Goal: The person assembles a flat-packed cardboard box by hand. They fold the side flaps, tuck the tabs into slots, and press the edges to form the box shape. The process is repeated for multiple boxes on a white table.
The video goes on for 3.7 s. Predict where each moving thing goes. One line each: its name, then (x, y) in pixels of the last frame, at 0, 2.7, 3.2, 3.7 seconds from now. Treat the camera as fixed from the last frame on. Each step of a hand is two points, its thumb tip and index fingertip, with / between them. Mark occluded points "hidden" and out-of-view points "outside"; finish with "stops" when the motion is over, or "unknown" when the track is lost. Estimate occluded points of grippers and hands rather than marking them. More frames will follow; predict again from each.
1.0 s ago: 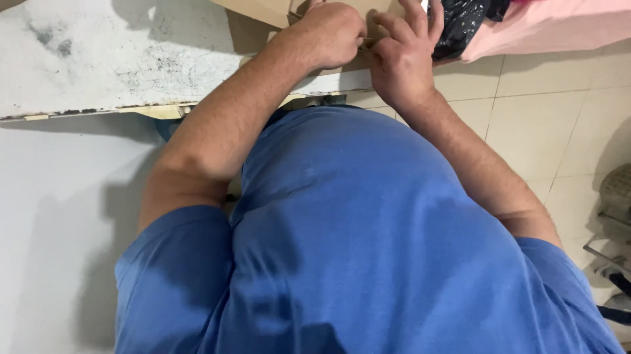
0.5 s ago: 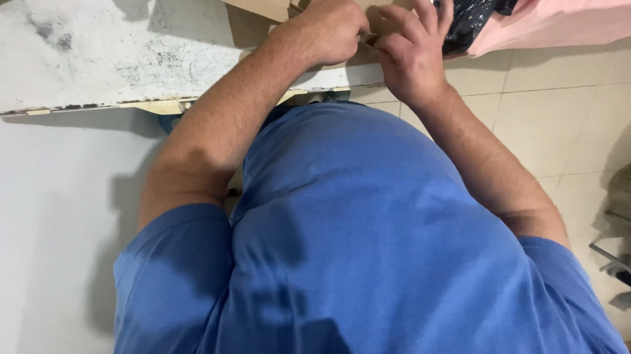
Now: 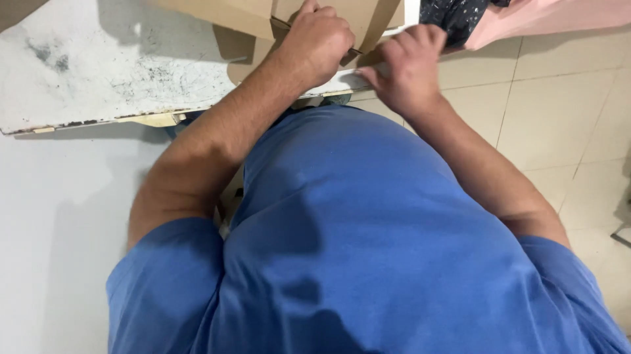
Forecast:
brown cardboard clamshell box: (276, 12) (240, 13) (298, 19) (301, 29)
right hand: (364, 69)/(383, 54) outside outside (366, 90)/(357, 28)

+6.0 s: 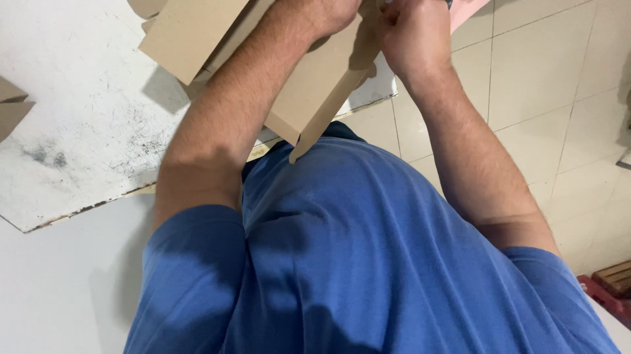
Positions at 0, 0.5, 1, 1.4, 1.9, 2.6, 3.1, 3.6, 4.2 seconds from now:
brown cardboard clamshell box: (271, 54) (271, 49) (271, 45) (264, 37) (256, 43) (271, 58) (284, 62) (280, 59) (285, 53)

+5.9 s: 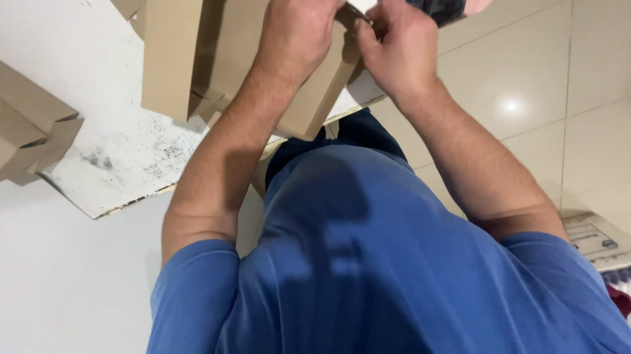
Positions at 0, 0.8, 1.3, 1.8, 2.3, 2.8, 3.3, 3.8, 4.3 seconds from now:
brown cardboard clamshell box: (242, 49) (259, 48) (257, 45) (286, 54) (286, 58) (283, 60) (271, 72) (271, 67) (270, 58)
right hand: (358, 25)/(371, 20) (350, 81)/(370, 61) (356, 81)/(382, 34) (362, 57)/(384, 30) (368, 60)/(374, 30) (358, 35)/(365, 14) (341, 39)/(342, 36) (342, 46)/(341, 43) (345, 49)/(342, 41)

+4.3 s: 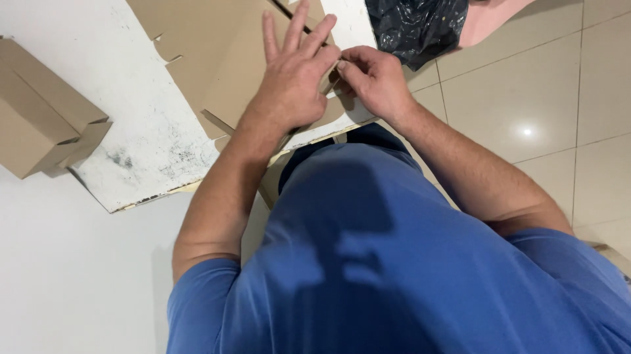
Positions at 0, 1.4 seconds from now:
brown cardboard clamshell box: (271, 74) (233, 108)
left hand: (311, 90)/(334, 59) (251, 164)/(181, 161)
right hand: (342, 65)/(340, 58) (310, 68)/(286, 67)

